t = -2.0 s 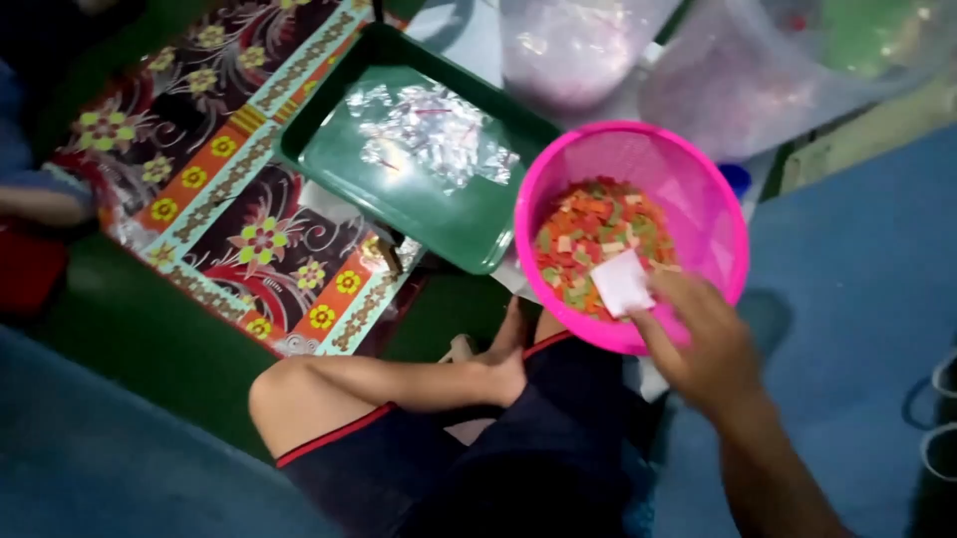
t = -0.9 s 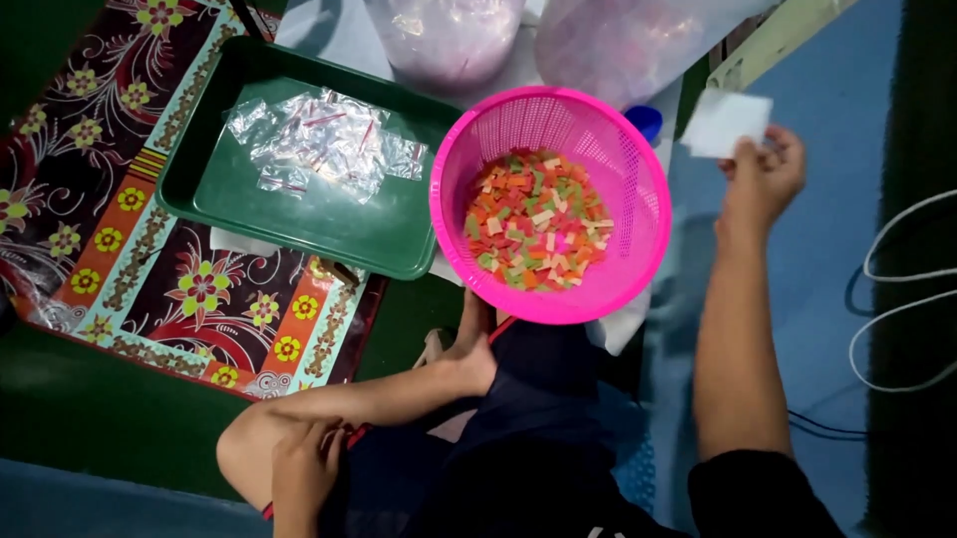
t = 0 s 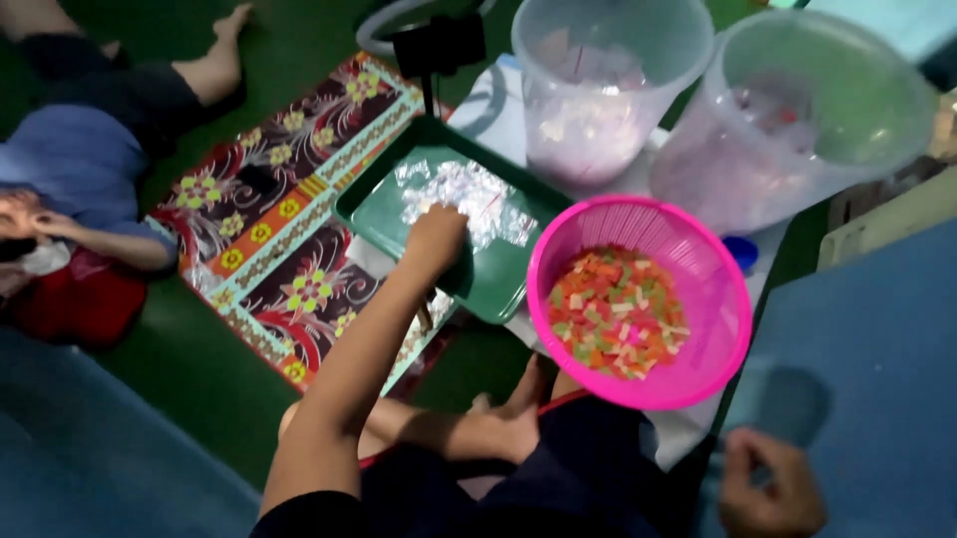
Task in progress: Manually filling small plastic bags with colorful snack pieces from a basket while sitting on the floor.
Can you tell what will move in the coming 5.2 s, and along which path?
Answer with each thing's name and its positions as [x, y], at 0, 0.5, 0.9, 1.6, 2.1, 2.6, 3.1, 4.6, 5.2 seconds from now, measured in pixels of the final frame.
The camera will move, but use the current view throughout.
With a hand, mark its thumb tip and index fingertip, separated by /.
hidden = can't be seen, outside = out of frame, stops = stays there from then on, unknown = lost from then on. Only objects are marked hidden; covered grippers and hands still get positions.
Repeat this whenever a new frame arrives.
small clear plastic bag: hidden hidden [471, 310] [502, 426] [516, 438] [508, 455] [502, 458] [480, 393] [534, 357]
left hand: [456, 230]/[455, 229] [461, 242]/[460, 243] [446, 316]/[445, 315] [481, 445]/[481, 410] [512, 449]/[509, 445] [502, 453]/[499, 452] [488, 488]/[504, 459] [467, 408]/[469, 400] [527, 365]/[523, 359]
right hand: [735, 432]/[742, 432] [526, 460]/[525, 449] [514, 427]/[520, 367] [527, 429]/[524, 417] [522, 445]/[536, 432] [523, 455]/[519, 440] [517, 462]/[515, 450] [544, 375]/[541, 371] [556, 343]/[556, 325]

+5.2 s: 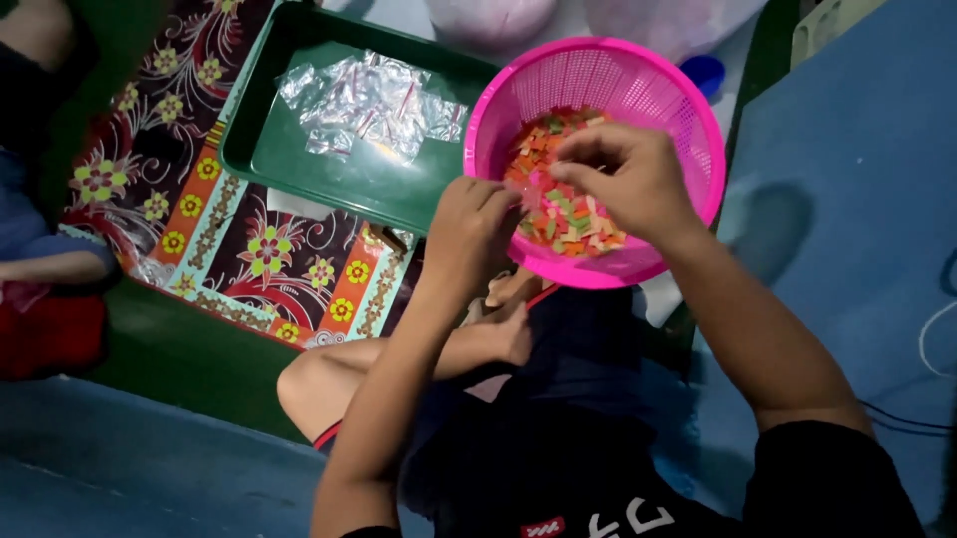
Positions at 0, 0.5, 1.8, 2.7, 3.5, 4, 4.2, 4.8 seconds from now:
small clear plastic bag: hidden hidden hidden hidden [440, 34] [424, 37] [424, 54] [514, 326]
left hand: [523, 204]/[518, 198] [525, 198]/[524, 191] [516, 339]/[516, 303] [429, 52]/[426, 28] [436, 48]/[430, 27] [406, 7]/[411, 11] [414, 60]/[434, 65] [502, 337]/[505, 315]
right hand: [557, 175]/[558, 151] [538, 208]/[553, 151] outside [622, 345]/[630, 343] [634, 351]/[639, 339] [584, 337]/[583, 324] [538, 327]/[537, 281] [522, 320]/[520, 309]

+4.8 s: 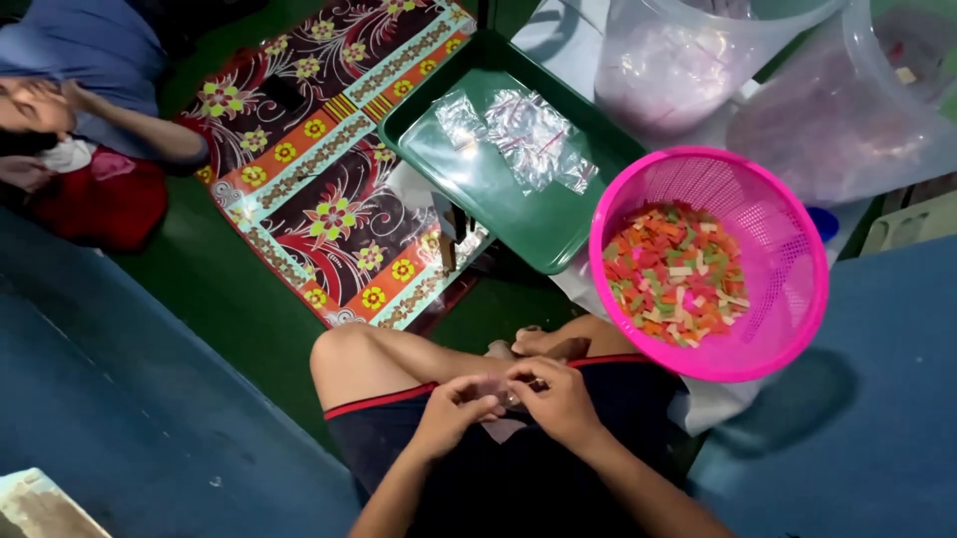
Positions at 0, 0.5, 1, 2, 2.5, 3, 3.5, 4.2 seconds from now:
small clear plastic bag: [502, 393] [505, 386] [502, 384] [445, 356] [422, 325] [523, 282] [543, 287] [543, 272]
left hand: [489, 404]/[493, 383] [508, 392]/[499, 384] [497, 395]/[493, 392] [429, 378]/[442, 350] [420, 342]/[424, 331] [510, 289]/[511, 285] [529, 291]/[524, 291] [529, 284]/[526, 259]
right hand: [513, 386]/[513, 375] [513, 394]/[529, 390] [506, 388]/[508, 385] [557, 386]/[540, 365] [583, 322]/[579, 313] [596, 309]/[589, 295] [591, 287]/[588, 273] [559, 260]/[554, 248]

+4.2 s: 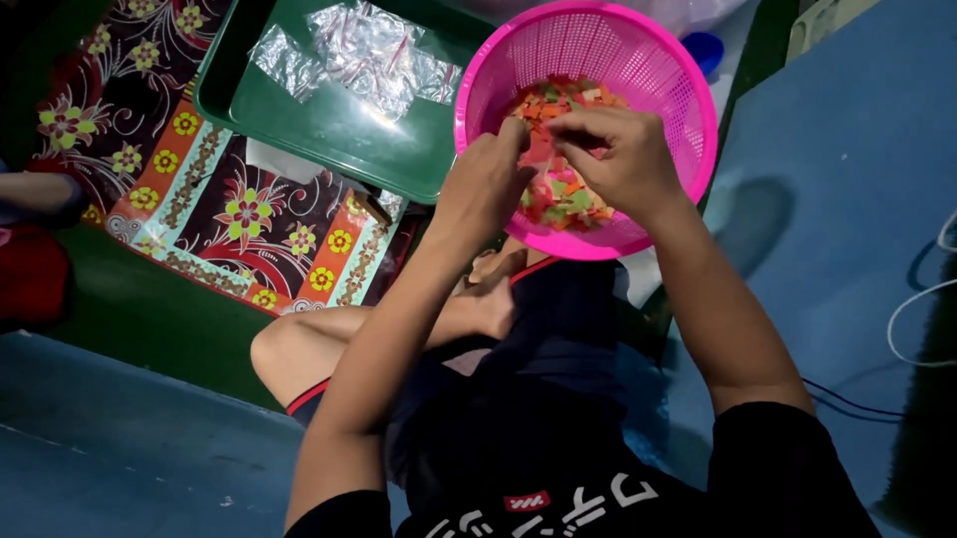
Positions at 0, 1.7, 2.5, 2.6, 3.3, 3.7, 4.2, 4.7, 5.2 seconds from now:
small clear plastic bag: hidden hidden hidden hidden [465, 145] [519, 255] [523, 250] [521, 250] [536, 272]
left hand: [527, 175]/[519, 145] [466, 349]/[459, 317] [405, 54]/[400, 17] [404, 37]/[398, 36] [466, 142]/[459, 150] [506, 270]/[507, 264] [520, 269]/[520, 247] [533, 275]/[524, 274] [524, 280]/[523, 274]
right hand: [558, 139]/[549, 123] outside [499, 356]/[506, 352] [499, 349]/[506, 345] [509, 280]/[521, 205] [533, 267]/[531, 259] [533, 269]/[541, 268] [531, 273]/[536, 267] [553, 279]/[560, 274]

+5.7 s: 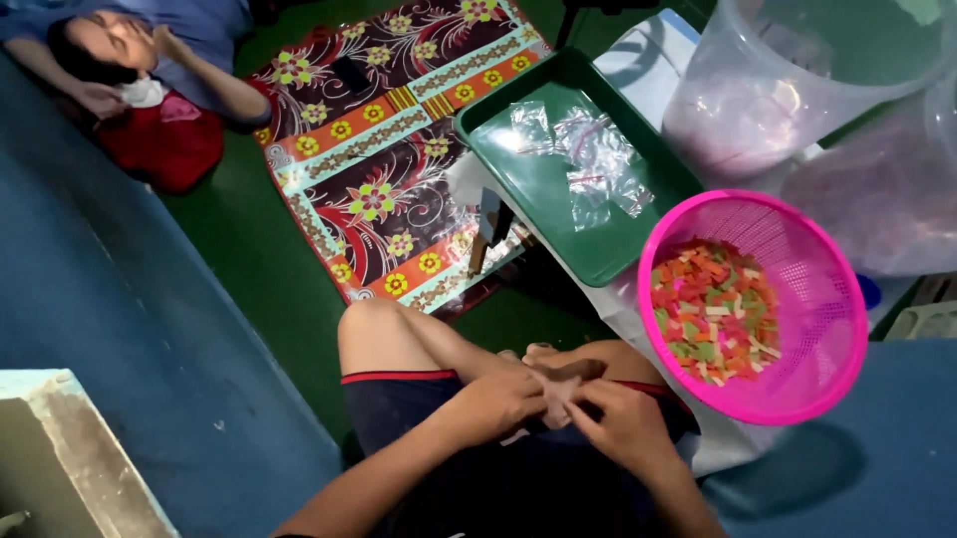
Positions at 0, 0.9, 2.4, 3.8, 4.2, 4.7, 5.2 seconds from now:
small clear plastic bag: [558, 396] [540, 397] [596, 323] [615, 327] [621, 334] [612, 329] hidden
left hand: [535, 417]/[547, 406] [528, 411]/[515, 409] [582, 331]/[584, 311] [604, 329]/[601, 326] [603, 328]/[619, 316] [608, 331]/[611, 325] [474, 377]/[472, 362]
right hand: [573, 410]/[577, 404] [669, 363]/[663, 351] [611, 314]/[610, 300] [608, 339]/[626, 305] [616, 333]/[630, 313] [612, 332]/[618, 327] unknown

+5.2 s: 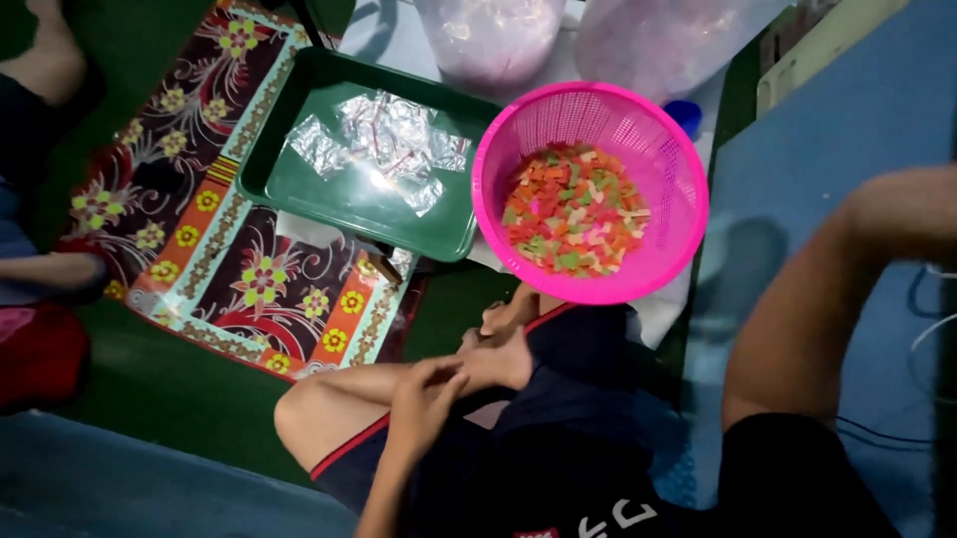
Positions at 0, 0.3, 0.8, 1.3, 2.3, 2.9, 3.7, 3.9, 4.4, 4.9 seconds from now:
small clear plastic bag: [318, 146] [318, 146] [318, 146] [407, 122] [555, 361] [555, 374] [557, 390] [559, 395] [482, 359] [471, 358]
left hand: [464, 381]/[461, 366] [454, 399]/[450, 386] [418, 189]/[412, 174] [421, 152]/[416, 152] [565, 386]/[565, 373] [552, 390]/[564, 375] [549, 405]/[553, 397] [546, 407]/[546, 400] [482, 375]/[482, 362] [471, 366]/[469, 362]

